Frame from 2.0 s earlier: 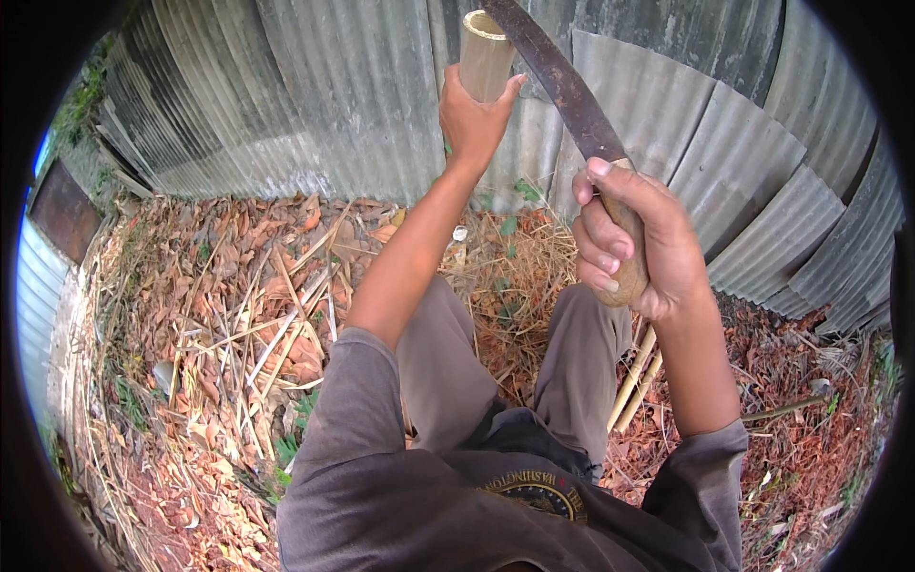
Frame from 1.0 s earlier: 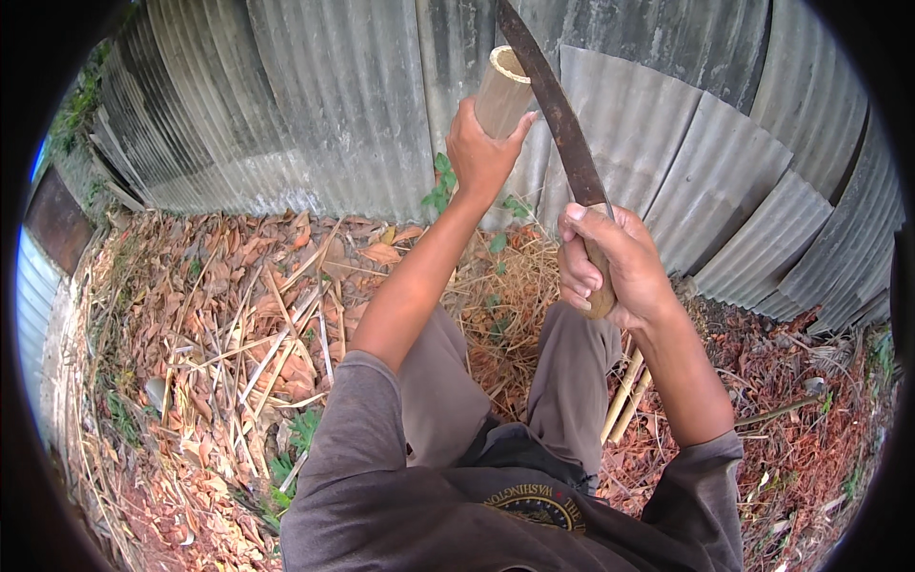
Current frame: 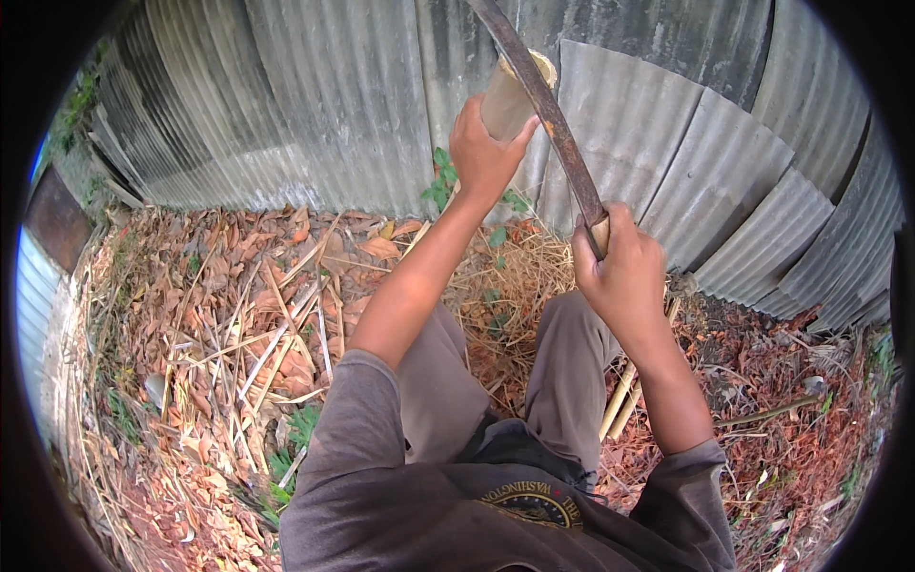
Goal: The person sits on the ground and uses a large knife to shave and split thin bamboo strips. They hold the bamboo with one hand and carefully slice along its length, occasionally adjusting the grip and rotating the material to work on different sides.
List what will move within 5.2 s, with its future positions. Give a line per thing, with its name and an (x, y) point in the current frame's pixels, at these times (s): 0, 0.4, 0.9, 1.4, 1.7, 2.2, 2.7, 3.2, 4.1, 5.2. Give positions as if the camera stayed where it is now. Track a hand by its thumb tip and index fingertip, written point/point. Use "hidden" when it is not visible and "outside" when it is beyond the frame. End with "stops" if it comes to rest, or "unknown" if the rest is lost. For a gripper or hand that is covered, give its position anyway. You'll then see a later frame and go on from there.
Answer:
large knife with wooden handle: (559, 132) (690, 145) (627, 389) (633, 381) hidden hidden hidden hidden hidden hidden
long thick bamboo pole: (505, 112) (498, 115) (309, 188) (141, 320) (165, 396) (186, 405) (157, 388) (226, 396) (235, 395) (257, 391)
short thin bamboo pole: (628, 405) (628, 405) (628, 405) (628, 405) (628, 405) (628, 405) hidden hidden hidden (668, 338)
left hand: (538, 122)/(489, 98) (519, 118)/(481, 103) (262, 139)/(246, 136) (58, 361)/(62, 385) (107, 447)/(123, 481) (130, 450)/(145, 480) (115, 483)/(130, 502) (197, 464)/(210, 463) (226, 450)/(231, 449) (427, 272)/(425, 272)
right hand: (579, 222)/(598, 221) (649, 214)/(646, 223) (610, 435)/(607, 443) (619, 419)/(618, 429) (617, 410)/(611, 415) (623, 421)/(619, 418) (625, 412)/(617, 415) (628, 419)/(622, 418) (625, 423)/(617, 425) (602, 436)/(612, 449)

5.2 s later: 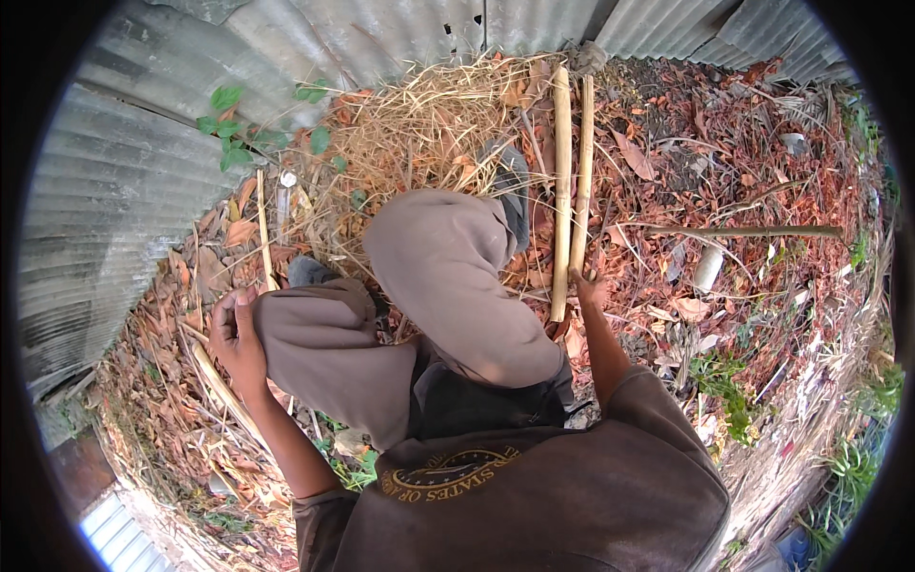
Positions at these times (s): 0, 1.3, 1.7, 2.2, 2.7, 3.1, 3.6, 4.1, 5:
large knife with wooden handle: hidden (621, 274) (615, 225) (537, 198) (373, 233) (348, 236) (361, 217) (357, 218) (331, 218)
short thin bamboo pole: (583, 177) (546, 342) outside (289, 186) (281, 227) (272, 234) (269, 226) (269, 225) (273, 195)
left hand: (239, 296)/(242, 289) (574, 150)/(588, 187) (359, 10)/(344, 37) (346, 142)/(326, 149) (339, 175)/(323, 192) (345, 182)/(316, 196) (302, 211)/(281, 179) (288, 210)/(284, 180) (257, 197)/(238, 174)
right hand: (570, 269)/(589, 276) (560, 360)/(563, 346) (546, 316)/(548, 324) (498, 305)/(512, 313) (421, 353)/(443, 354) (402, 341)/(420, 342) (411, 333)/(431, 336) (409, 329)/(428, 332) (377, 311)/(397, 303)

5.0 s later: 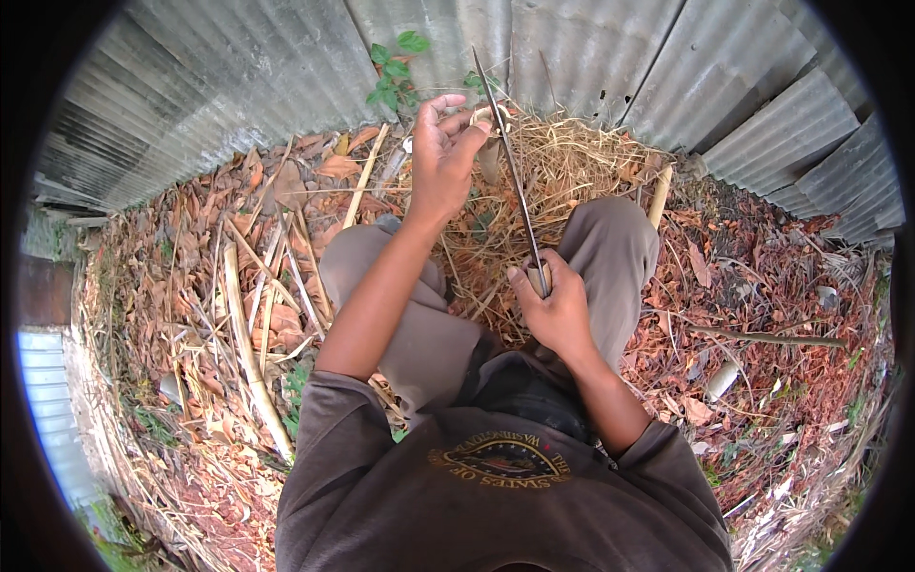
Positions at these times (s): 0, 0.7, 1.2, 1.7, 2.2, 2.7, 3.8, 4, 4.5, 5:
large knife with wooden handle: (515, 179) (512, 127) (498, 129) (496, 158) (484, 145) (486, 142) (501, 152) (502, 161) (504, 162) (501, 148)
short thin bamboo pole: (489, 132) (469, 96) (453, 102) (463, 107) (437, 114) (435, 118) (476, 97) (479, 101) (475, 100) (465, 134)
left hand: (483, 123)/(463, 97) (480, 24)/(457, 14) (456, 22)/(437, 14) (478, 31)/(451, 17) (430, 37)/(407, 31) (419, 35)/(393, 32) (519, 30)/(489, 10) (523, 34)/(493, 15) (522, 36)/(496, 13) (467, 13)/(431, 5)
right hand: (513, 270)/(528, 274) (535, 185)/(543, 182) (536, 177)/(536, 171) (506, 199)/(511, 192) (520, 175)/(523, 171) (513, 172)/(519, 166) (504, 198)/(504, 199) (505, 200)/(508, 204) (506, 202)/(510, 210) (533, 171)/(540, 164)

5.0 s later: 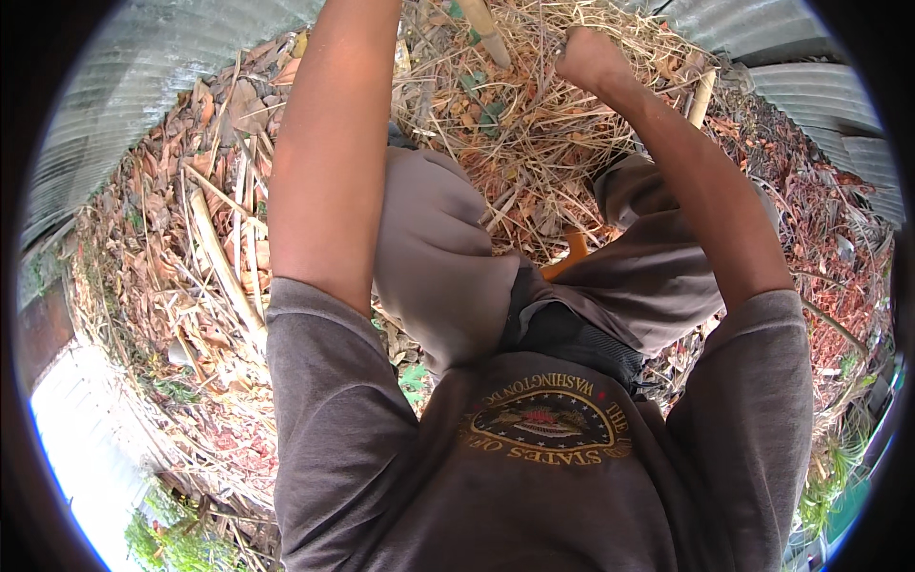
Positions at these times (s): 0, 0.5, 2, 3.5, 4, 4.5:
large knife with wooden handle: (521, 28) (517, 10) outside outside outside outside
short thin bamboo pole: (476, 14) outside outside outside outside outside
right hand: (563, 59)/(570, 50) (547, 46)/(557, 52) (623, 36)/(618, 30) outside/(640, 7) outside/(639, 7) (791, 34)/outside

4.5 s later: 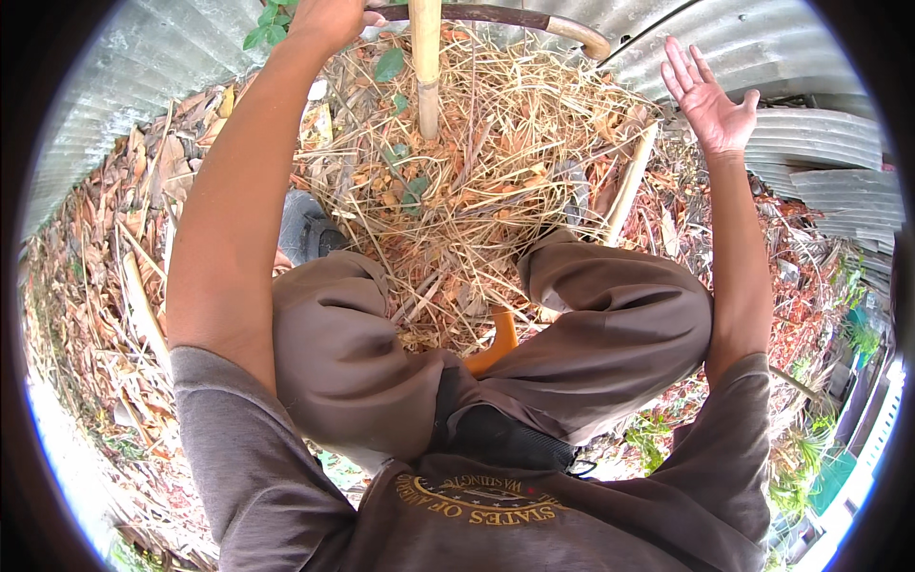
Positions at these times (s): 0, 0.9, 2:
large knife with wooden handle: (489, 14) (482, 13) (499, 67)
short thin bamboo pole: (425, 36) (416, 40) (444, 41)
left hand: (374, 21)/(364, 14) (354, 27)/(345, 21) (388, 39)/(379, 33)
right hand: (757, 91)/(686, 42) (759, 80)/(683, 25) (546, 113)/(581, 125)

